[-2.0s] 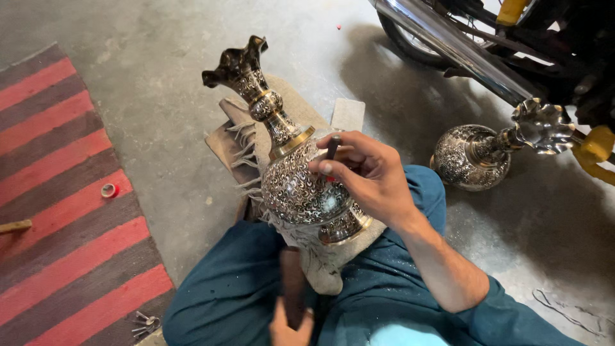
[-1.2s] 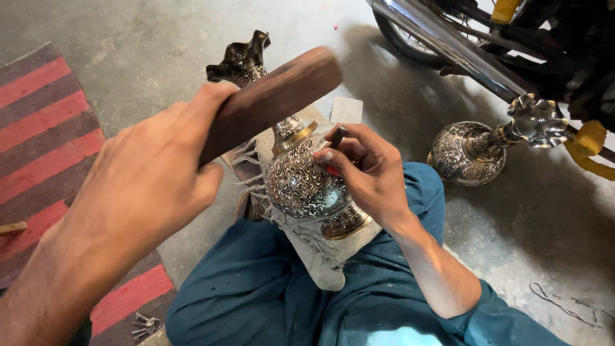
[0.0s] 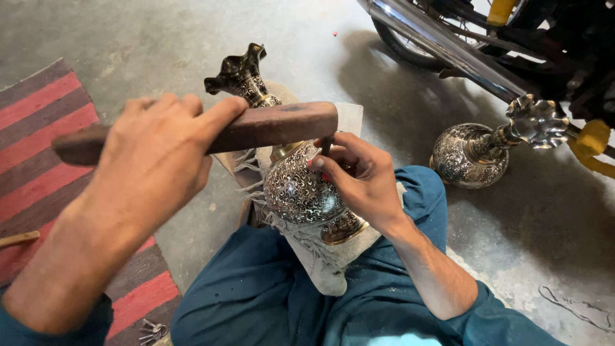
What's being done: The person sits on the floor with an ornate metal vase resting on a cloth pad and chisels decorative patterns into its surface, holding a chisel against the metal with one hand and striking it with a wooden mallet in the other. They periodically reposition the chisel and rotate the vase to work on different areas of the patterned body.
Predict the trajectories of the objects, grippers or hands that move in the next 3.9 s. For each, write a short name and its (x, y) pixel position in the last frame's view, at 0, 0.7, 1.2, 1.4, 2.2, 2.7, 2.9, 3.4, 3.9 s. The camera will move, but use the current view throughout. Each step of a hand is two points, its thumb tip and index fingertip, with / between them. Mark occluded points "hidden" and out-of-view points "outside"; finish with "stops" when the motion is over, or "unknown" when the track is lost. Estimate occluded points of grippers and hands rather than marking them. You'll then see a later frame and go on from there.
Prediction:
dark wooden mallet stick: (200, 135) (210, 138) (214, 136) (208, 140) (212, 127) (215, 146) (217, 148) (208, 124) (216, 230)
small metal chisel: (326, 152) (324, 154) (323, 155) (322, 155) (320, 157) (320, 158) (320, 159) (319, 158) (358, 126)
left hand: (205, 138)/(236, 99) (212, 148)/(241, 98) (210, 158)/(230, 105) (206, 158)/(228, 108) (217, 162)/(213, 98) (210, 167)/(235, 116) (213, 168)/(232, 117) (222, 166)/(199, 101) (251, 237)/(238, 226)
right hand: (318, 163)/(317, 143) (318, 165)/(314, 147) (318, 167)/(313, 145) (317, 166)/(314, 143) (315, 168)/(310, 149) (317, 168)/(310, 151) (317, 170)/(310, 152) (316, 172)/(309, 151) (352, 138)/(344, 121)

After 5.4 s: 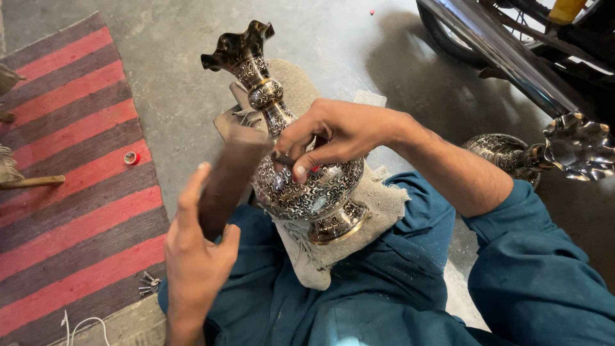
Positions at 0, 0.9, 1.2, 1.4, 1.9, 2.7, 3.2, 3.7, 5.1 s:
dark wooden mallet stick: (219, 200) (217, 193) (221, 192) (221, 190) (211, 207) (222, 189) (220, 183) (205, 195) (292, 258)
small metal chisel: (287, 161) (290, 158) (293, 158) (294, 158) (287, 152) (293, 156) (289, 149) (295, 133) (386, 158)
left hand: (230, 223)/(199, 169) (224, 209)/(192, 166) (224, 209)/(205, 155) (224, 208)/(209, 151) (230, 218)/(200, 180) (222, 208)/(203, 154) (221, 205)/(199, 155) (215, 214)/(191, 173) (368, 229)/(372, 214)
right hand: (299, 177)/(288, 171) (306, 174)/(291, 168) (305, 173)/(291, 171) (306, 171)/(288, 169) (303, 171)/(283, 163) (303, 171)/(283, 166) (302, 167)/(282, 162) (302, 142)/(285, 134) (380, 150)/(380, 142)

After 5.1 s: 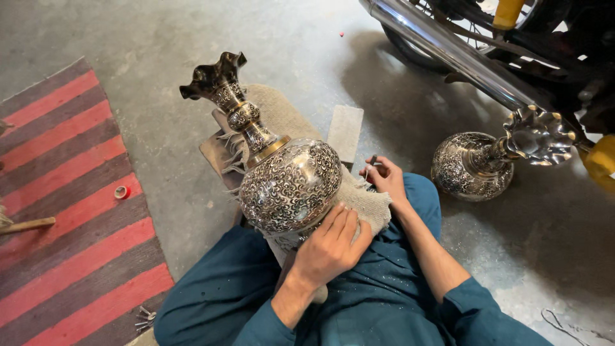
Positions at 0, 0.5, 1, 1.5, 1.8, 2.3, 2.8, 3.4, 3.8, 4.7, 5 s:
dark wooden mallet stick: (285, 272) (285, 272) (285, 272) hidden hidden hidden (292, 296) (226, 266) (206, 236) (208, 219) (194, 220)
small metal chisel: (370, 166) (368, 172) (369, 179) (377, 168) (384, 160) (397, 143) (273, 183) stops
left hand: (358, 236)/(359, 221) (346, 240)/(348, 240) (355, 241)/(358, 227) (357, 243)/(357, 237) (354, 244)/(355, 238) (323, 275)/(328, 263) (303, 314)/(284, 285) (257, 275)/(236, 257) (226, 246)/(190, 213) (209, 227)/(189, 190) (209, 233)/(168, 190)
right hand: (363, 159)/(362, 152) (358, 170)/(359, 162) (357, 181)/(357, 165) (352, 192)/(347, 178) (352, 187)/(345, 175) (389, 153)/(389, 135) (282, 204)/(264, 184) (276, 202)/(262, 182) (278, 202)/(267, 182) stops

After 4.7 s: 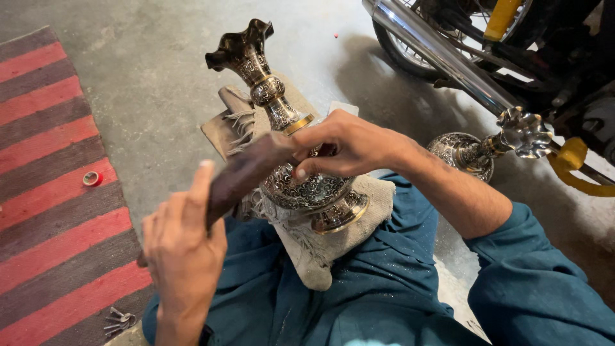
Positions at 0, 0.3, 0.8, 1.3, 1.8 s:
dark wooden mallet stick: (221, 197) (210, 196) (204, 197) (180, 214) (194, 200)
small metal chisel: (295, 161) (292, 159) (290, 158) (310, 131) (318, 139)
left hand: (215, 209)/(202, 165) (218, 214)/(184, 161) (215, 215)/(185, 166) (205, 227)/(175, 196) (213, 220)/(184, 174)
right hand: (299, 180)/(282, 162) (298, 177)/(281, 161) (297, 176)/(279, 160) (313, 145)/(298, 127) (313, 152)/(308, 135)

